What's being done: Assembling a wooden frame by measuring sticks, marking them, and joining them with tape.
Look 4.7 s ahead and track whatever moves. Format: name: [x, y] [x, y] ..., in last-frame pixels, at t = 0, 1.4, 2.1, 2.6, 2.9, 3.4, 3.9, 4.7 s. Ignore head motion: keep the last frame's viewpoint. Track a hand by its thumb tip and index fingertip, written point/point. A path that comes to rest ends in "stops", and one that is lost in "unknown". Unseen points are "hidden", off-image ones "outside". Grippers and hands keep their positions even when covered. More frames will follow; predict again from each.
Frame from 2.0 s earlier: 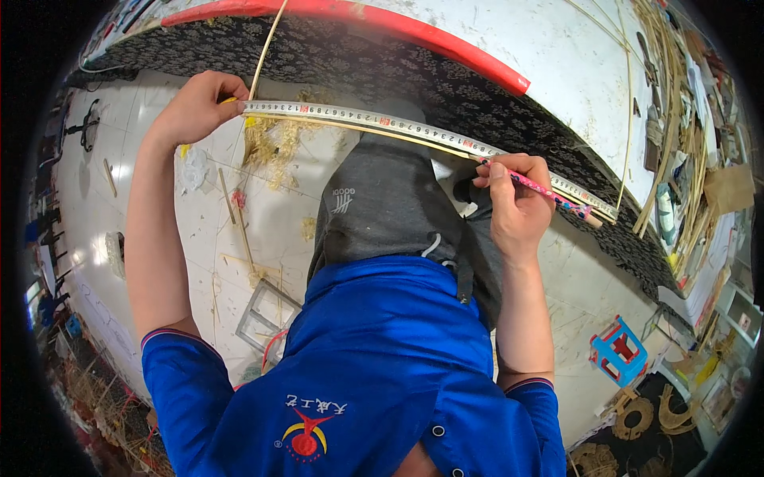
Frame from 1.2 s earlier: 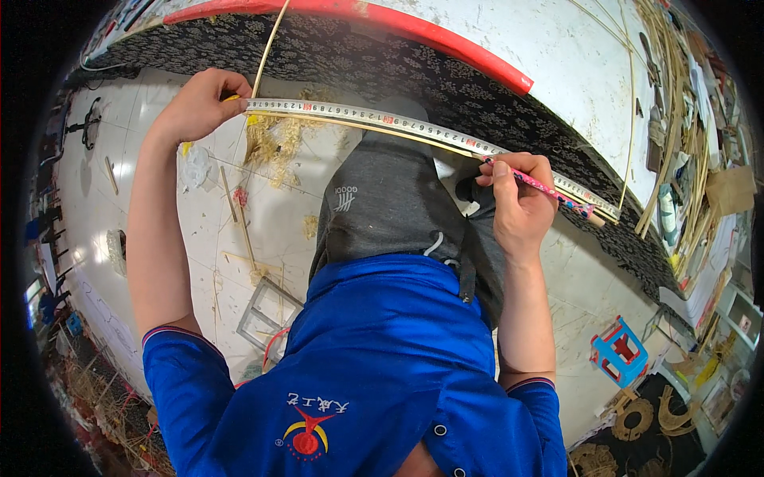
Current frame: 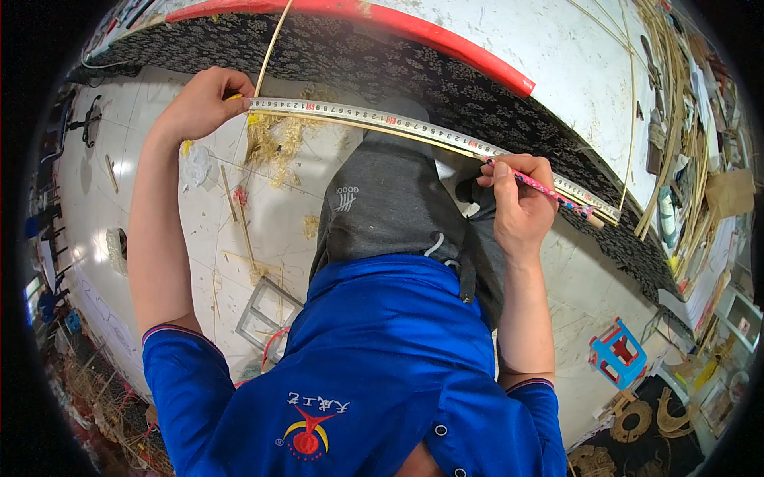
pink pencil: [538, 187] [538, 186] [535, 208] [532, 176] [529, 171] [538, 166] [567, 222] [647, 213]
right hand: [501, 163]/[500, 165] [502, 162]/[502, 164] [505, 198]/[493, 195] [495, 168]/[485, 177] [496, 165]/[481, 177] [500, 153]/[489, 162] [545, 212]/[550, 216] [630, 220]/[632, 213]

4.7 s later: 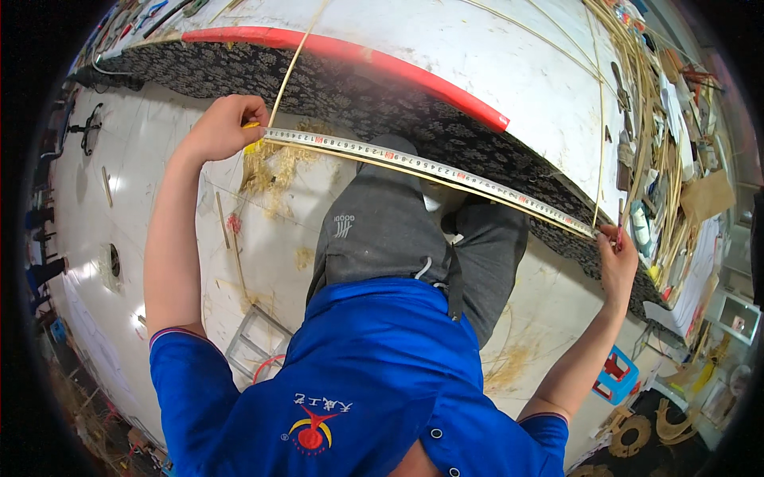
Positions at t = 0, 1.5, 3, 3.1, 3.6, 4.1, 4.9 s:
retractable tape measure: [253, 128] [216, 122] [246, 132] [248, 132] [250, 131] [223, 116] [335, 39]
pink pencil: [620, 227] [510, 154] [485, 148] [487, 147] [487, 149] [502, 149] [596, 87]
left hand: [258, 131]/[256, 126] [228, 126]/[226, 124] [254, 130]/[257, 125] [257, 129]/[260, 124] [256, 130]/[262, 124] [240, 123]/[240, 116] [351, 41]/[347, 40]
right hand: [604, 235]/[605, 229] [492, 181]/[493, 180] [468, 177]/[469, 180] [470, 174]/[471, 177] [468, 175]/[469, 178] [490, 159]/[492, 149] [603, 108]/[609, 110]

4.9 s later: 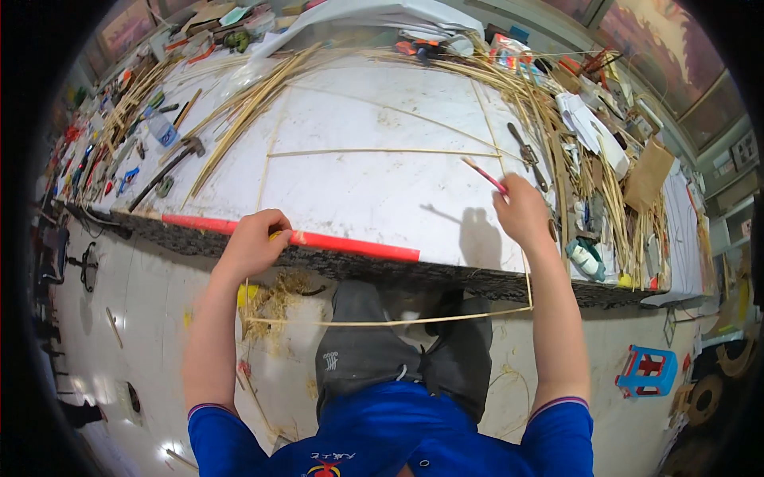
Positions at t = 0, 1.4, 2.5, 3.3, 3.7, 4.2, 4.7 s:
retractable tape measure: [276, 235] [364, 146] [338, 159] [383, 132] [185, 36] [274, 45] [423, 135]
pink pencil: [487, 176] [576, 253] [528, 257] [644, 271] hidden [511, 276] [532, 297]
thin wooden stick frame: [388, 173] [393, 171] [392, 189] [454, 157] [433, 76] [335, 71] [400, 134]
left hand: [286, 234]/[284, 232] [390, 150]/[392, 149] [366, 164]/[364, 162] [403, 149]/[408, 147] [250, 39]/[266, 21] outside [410, 98]/[404, 103]
right hand: [499, 193]/[505, 190] [567, 253]/[570, 258] [516, 254]/[517, 255] [634, 263]/[634, 255] unknown

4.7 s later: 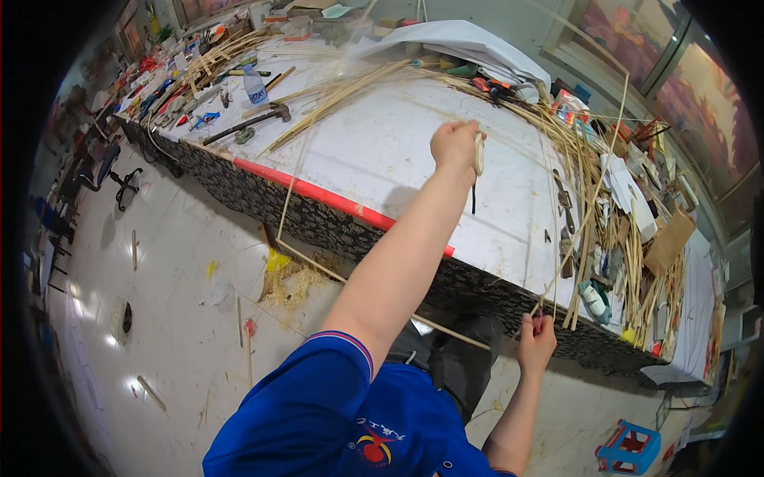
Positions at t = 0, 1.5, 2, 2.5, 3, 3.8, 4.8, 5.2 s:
retractable tape measure: [477, 153] [371, 207] [333, 261] [351, 290] [363, 304] [423, 344] [261, 237] [270, 236]
pink pencil: [538, 316] [531, 292] [520, 288] [508, 285] [493, 286] [460, 331] [550, 305] [548, 310]
thin wooden stick frame: [460, 149] [443, 190] [432, 185] [425, 185] [420, 183] [431, 192] stops
left hand: [474, 121]/[469, 125] [376, 173]/[395, 167] [338, 231]/[352, 225] [359, 262]/[370, 261] [372, 277]/[381, 276] [426, 337]/[426, 325] [240, 236]/[242, 234] [252, 238]/[252, 236]
right hand: [527, 317]/[534, 325] [521, 299]/[519, 308] [512, 296]/[514, 302] [499, 294]/[501, 299] [484, 295]/[489, 301] [434, 340]/[434, 342] [529, 320]/[529, 324] [528, 324]/[527, 328]

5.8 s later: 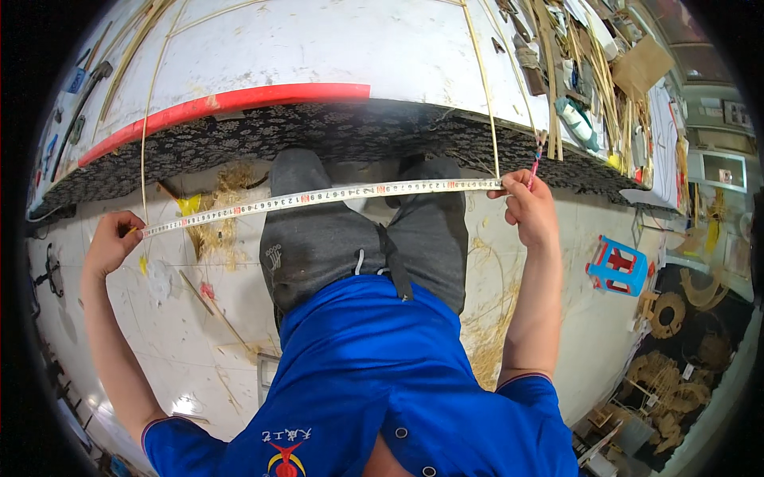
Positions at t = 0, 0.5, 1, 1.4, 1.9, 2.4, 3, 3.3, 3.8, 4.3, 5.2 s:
retractable tape measure: [132, 233] [135, 227] [134, 230] [138, 230] [139, 229] [154, 213] [163, 210] [158, 213] [158, 210] [150, 201] [129, 217]
pink pencil: [536, 161] [541, 181] [541, 188] [541, 186] [549, 187] [553, 169] [559, 165] [563, 166] [559, 161] [555, 143] [541, 133]
left hand: [138, 233]/[137, 233] [143, 229]/[139, 228] [139, 234]/[136, 231] [143, 234]/[141, 226] [147, 226]/[148, 219] [140, 229]/[148, 217] [141, 228]/[148, 218] [140, 231]/[148, 222] [141, 224]/[147, 222] [143, 212]/[146, 206] [141, 218]/[138, 218]
right hand: [508, 178]/[507, 182] [507, 188]/[503, 185] [508, 187]/[502, 184] [508, 187]/[503, 185] [521, 185]/[520, 181] [526, 173]/[522, 173] [531, 169]/[527, 170] [536, 168]/[535, 172] [534, 166]/[534, 171] [533, 151]/[532, 154] [516, 152]/[515, 157]

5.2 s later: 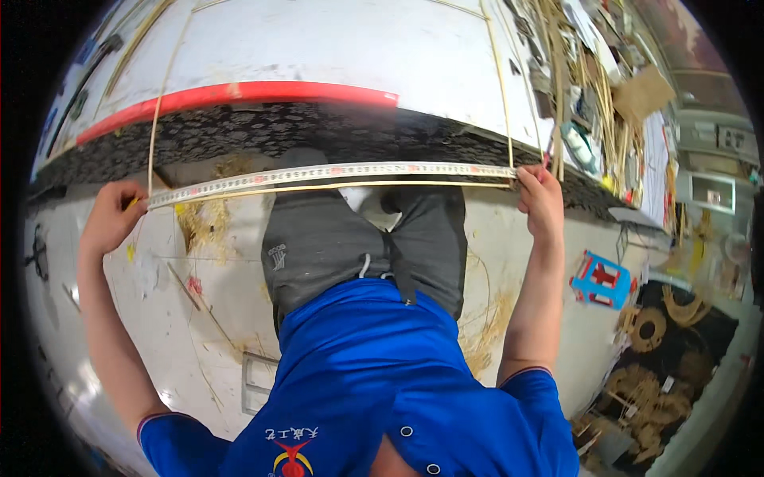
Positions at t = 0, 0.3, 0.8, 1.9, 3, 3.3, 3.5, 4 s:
retractable tape measure: [134, 204] [141, 200] [144, 200] [160, 189] [158, 192] [146, 195] [142, 195] [141, 199]
pink pencil: [547, 155] [542, 155] [541, 163] [548, 173] [556, 166] [585, 179] [458, 188] [402, 200]
left hand: [141, 205]/[138, 206] [137, 203]/[134, 200] [136, 204]/[133, 205] [152, 198]/[154, 194] [152, 198]/[151, 193] [147, 198]/[149, 197] stops
right hand: [522, 171]/[520, 175] [517, 174]/[517, 177] [512, 180]/[514, 180] [528, 176]/[525, 173] [537, 168]/[533, 172] [555, 149]/[528, 149] [420, 167]/[399, 177] [359, 191]/[368, 183]

